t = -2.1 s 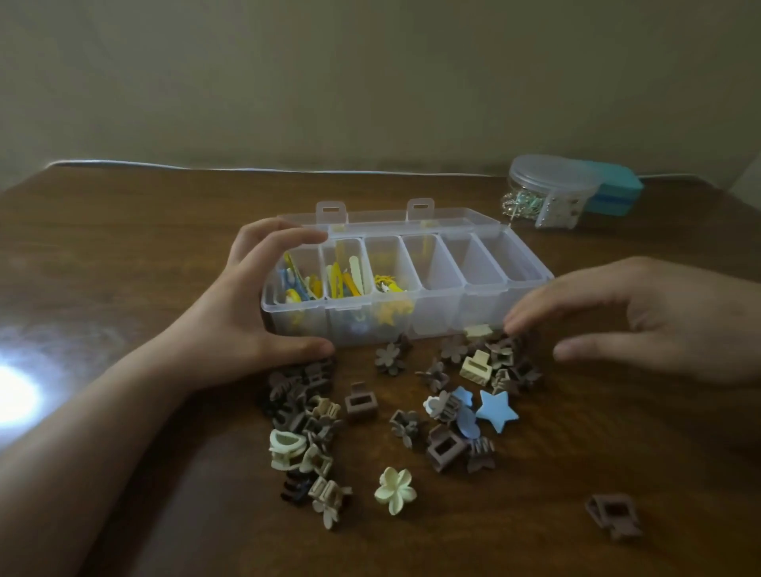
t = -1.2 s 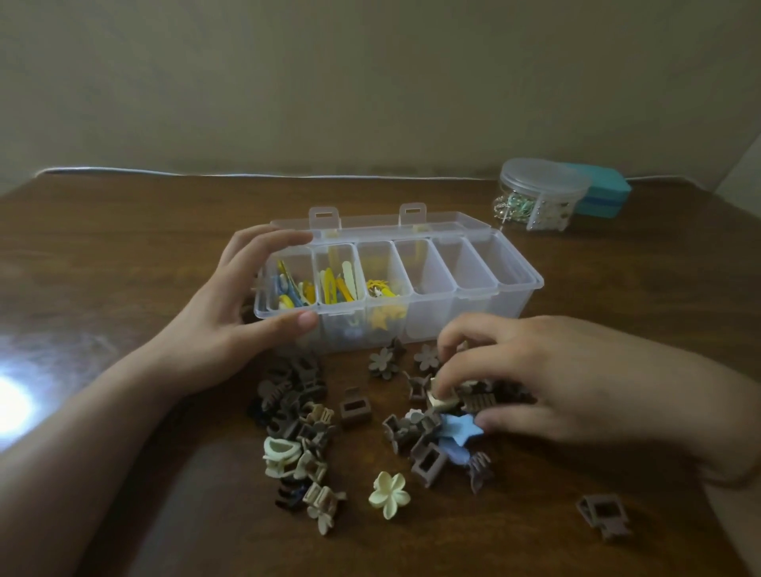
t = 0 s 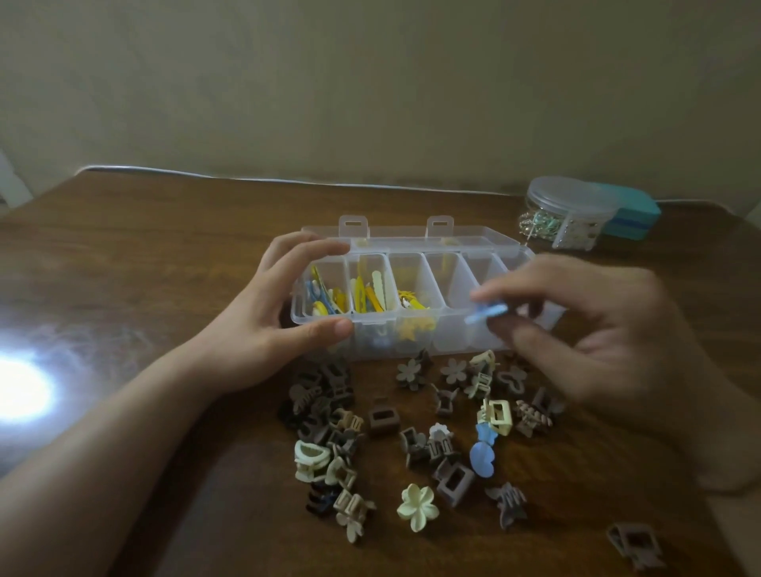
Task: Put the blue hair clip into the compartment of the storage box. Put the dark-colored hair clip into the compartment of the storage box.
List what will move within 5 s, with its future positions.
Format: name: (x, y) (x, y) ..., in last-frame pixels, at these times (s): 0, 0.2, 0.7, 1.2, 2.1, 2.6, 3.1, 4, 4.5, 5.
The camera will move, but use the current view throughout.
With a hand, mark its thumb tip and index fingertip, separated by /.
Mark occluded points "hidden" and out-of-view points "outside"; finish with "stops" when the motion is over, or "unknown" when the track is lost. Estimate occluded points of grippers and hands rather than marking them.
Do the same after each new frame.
blue star hair clip: (486, 313) (402, 277) (404, 291) (404, 291) hidden hidden hidden hidden hidden hidden
blue heart hair clip: (482, 458) (482, 458) (482, 458) (458, 419) (384, 287) stops
small white flower hair clip: (439, 432) (439, 432) (439, 432) (439, 432) (444, 427) (447, 424) (426, 384) (387, 310) stops
dark flower claw clip: (445, 400) (445, 400) (445, 400) (445, 400) (445, 400) (445, 400) (445, 400) (445, 400) (466, 418) (452, 305)
left hand: (348, 324)/(355, 248) (345, 325)/(353, 249) (346, 325)/(354, 250) (347, 324)/(353, 248) (347, 324)/(353, 250) (350, 323)/(354, 250) (349, 324)/(355, 250) (318, 321)/(322, 218) (306, 326)/(332, 230) (324, 331)/(346, 235)
right hand: (497, 321)/(468, 296) (432, 312)/(409, 269) (492, 462)/(455, 433) (469, 404)/(447, 407) (460, 439)/(421, 431) (451, 413)/(419, 409) (469, 435)/(426, 428) (503, 426)/(465, 384) (473, 431)/(461, 418) (461, 307)/(464, 312)

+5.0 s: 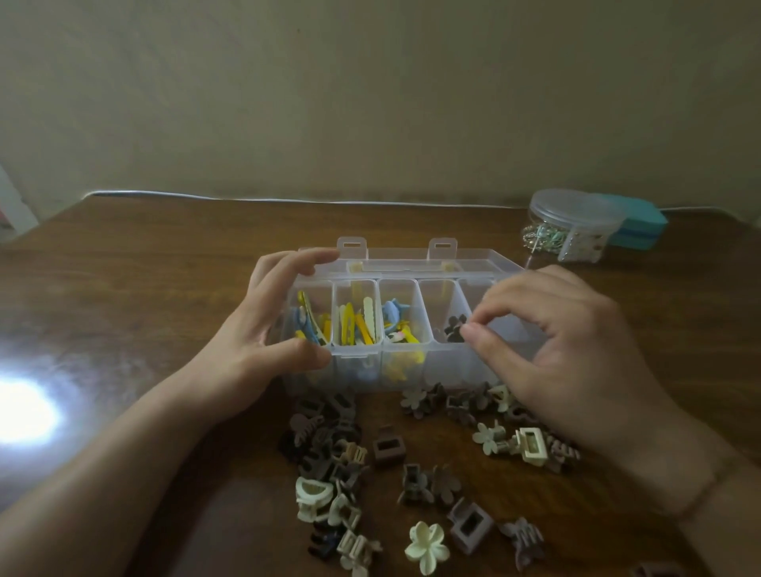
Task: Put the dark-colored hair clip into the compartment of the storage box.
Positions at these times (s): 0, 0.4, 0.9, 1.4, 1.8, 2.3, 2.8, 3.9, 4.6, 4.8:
brown flower claw clip: (459, 404) (458, 405) (452, 331) hidden hidden hidden hidden hidden hidden hidden
gray-brown flower claw clip: (415, 400) (415, 400) (415, 400) (419, 409) (452, 328) hidden hidden hidden hidden hidden
small dark brown claw clip: (434, 394) (434, 394) (434, 394) (434, 394) (434, 394) (441, 401) (463, 323) hidden hidden hidden
right hand: (466, 329)/(469, 333) (452, 428)/(451, 410) (450, 333)/(450, 335) (421, 407)/(418, 399) (471, 329)/(460, 310) (452, 417)/(433, 391) (476, 331)/(469, 318) (487, 439)/(456, 429) (405, 400)/(383, 377) (399, 468)/(364, 453)

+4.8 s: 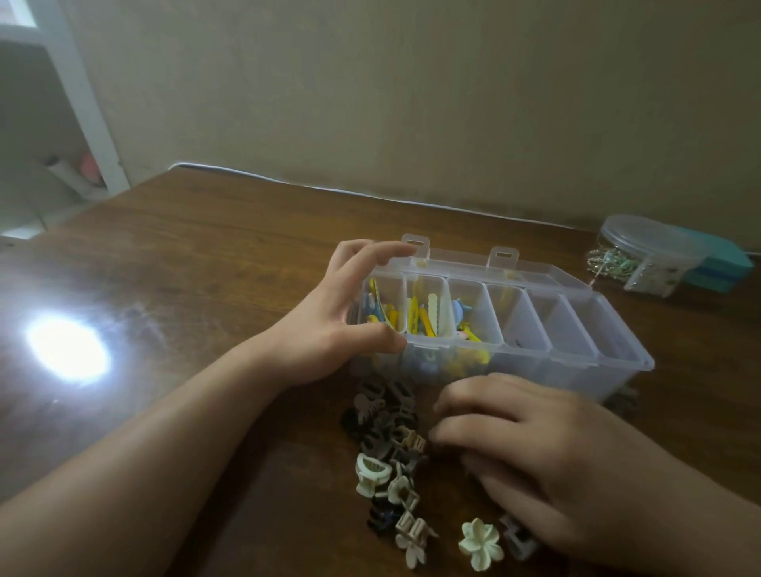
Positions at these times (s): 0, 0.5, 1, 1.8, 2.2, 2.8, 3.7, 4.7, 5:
dark brown rectangular claw clip: (442, 444) (522, 345) (516, 345) hidden hidden hidden hidden hidden hidden
taupe square claw clip: (520, 537) (520, 537) (520, 537) (526, 332) hidden hidden hidden hidden hidden
dark brown claw clip: (402, 396) (402, 396) (402, 396) (402, 396) (402, 396) (462, 421) (525, 341) hidden hidden
dark claw clip: hidden hidden hidden hidden hidden hidden (468, 444) (511, 329) (511, 330)
left hand: (404, 340)/(422, 253) (406, 341)/(424, 253) (406, 340)/(422, 254) (406, 340)/(422, 254) (397, 313)/(415, 253) (402, 298)/(419, 249) (403, 299)/(418, 253) (410, 306)/(417, 253) (407, 306)/(417, 254)
right hand: (462, 463)/(428, 443) (526, 372)/(528, 350) (519, 461)/(507, 420) (514, 365)/(521, 291) (480, 404)/(437, 379) (457, 424)/(432, 394) (478, 474)/(448, 448) (508, 360)/(508, 319) (515, 354)/(514, 307)

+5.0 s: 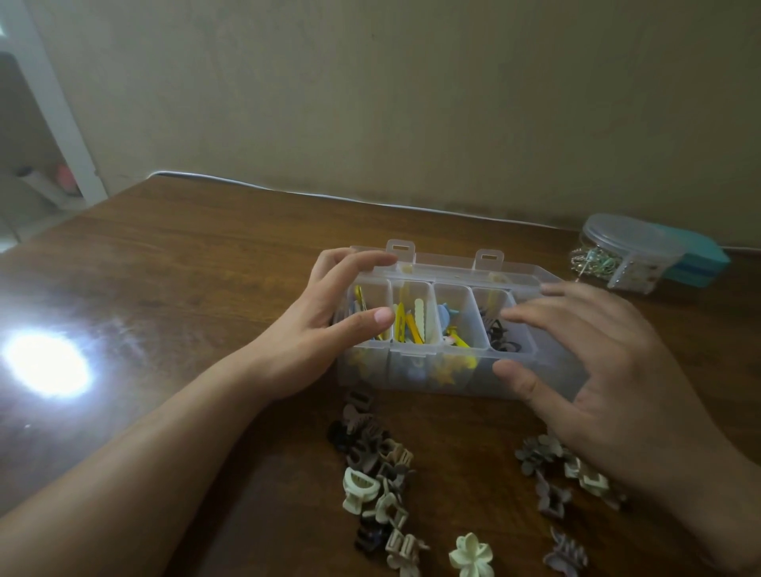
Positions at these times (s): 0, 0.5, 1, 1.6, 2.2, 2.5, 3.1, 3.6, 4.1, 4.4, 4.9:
taupe flower claw clip: hidden hidden hidden (470, 436) (473, 434) (524, 327) hidden hidden hidden hidden hidden
left hand: (392, 314)/(401, 260) (391, 317)/(401, 261) (393, 317)/(401, 261) (392, 314)/(401, 260) (392, 314)/(401, 260) (392, 313)/(401, 257) (390, 316)/(390, 269) (383, 328)/(363, 279) (238, 506)/(237, 408) outside outside
right hand: (501, 358)/(499, 311) (491, 371)/(483, 323) (427, 491)/(388, 486) (486, 395)/(473, 379) (480, 451)/(452, 439) (515, 359)/(516, 341) (493, 380)/(467, 328) (489, 380)/(467, 335) unknown

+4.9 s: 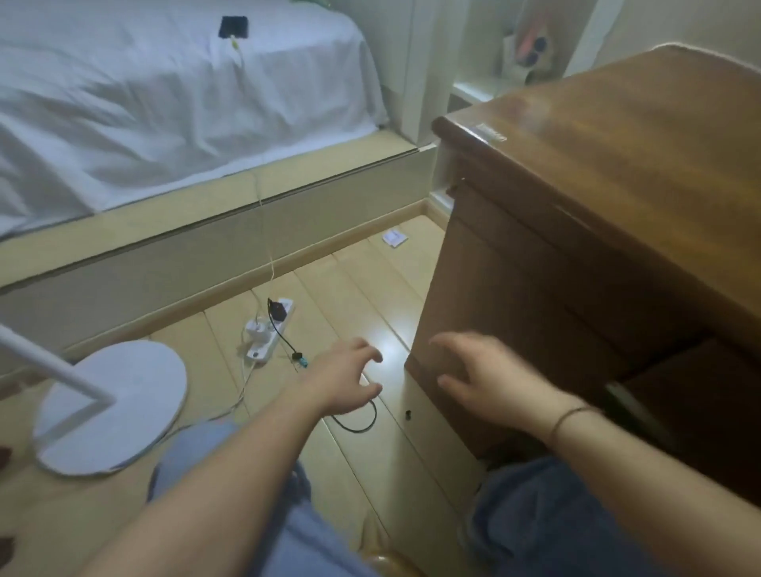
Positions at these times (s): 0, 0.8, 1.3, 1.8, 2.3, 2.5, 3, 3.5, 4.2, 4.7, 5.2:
black claw clip: (408, 415) (405, 409) (397, 404) hidden hidden hidden hidden hidden hidden hidden hidden
left hand: (383, 382)/(382, 352) (386, 430)/(369, 403) (380, 421)/(366, 408) (460, 217)/(468, 201) outside outside outside outside outside outside outside
right hand: (439, 373)/(427, 334) (396, 435)/(397, 415) (394, 409)/(390, 404) (495, 309)/(486, 310) outside outside outside outside outside outside outside

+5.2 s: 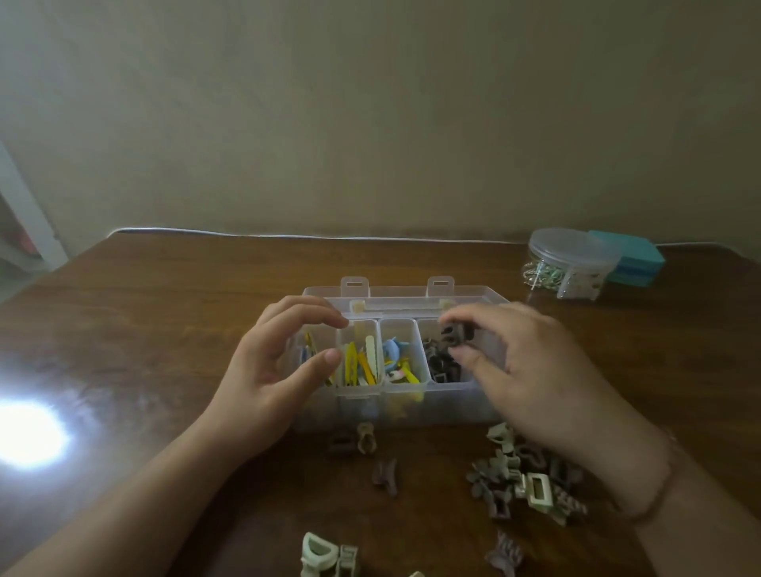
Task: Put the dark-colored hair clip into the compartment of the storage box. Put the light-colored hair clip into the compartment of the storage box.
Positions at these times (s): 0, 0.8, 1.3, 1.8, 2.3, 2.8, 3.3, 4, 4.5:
brown-black claw clip: (454, 333) (439, 355) (439, 355) (439, 355) hidden hidden hidden hidden hidden
small mauve-brown claw clip: (385, 476) (386, 477) (470, 342) hidden hidden hidden hidden hidden hidden
cream flower claw clip: outside outside outside outside (439, 411) (458, 370) stops
dark gray flower claw clip: (484, 476) (484, 476) (484, 476) (484, 476) (484, 476) (484, 476) (482, 469) (425, 371) hidden
small tan claw clip: (366, 438) (366, 438) (366, 438) (366, 438) (366, 438) (366, 438) (366, 438) (366, 438) (382, 458)
left hand: (337, 346)/(350, 325) (328, 338)/(333, 313) (326, 339)/(335, 314) (325, 338)/(335, 314) (327, 339)/(336, 314) (322, 338)/(328, 302) stops
right hand: (448, 342)/(429, 315) (391, 494)/(360, 459) (460, 355)/(449, 338) (402, 536)/(359, 491) (428, 443)/(403, 404) (466, 383)/(482, 379) (441, 461)/(433, 454) (416, 392)/(400, 371) (385, 477)/(372, 455)

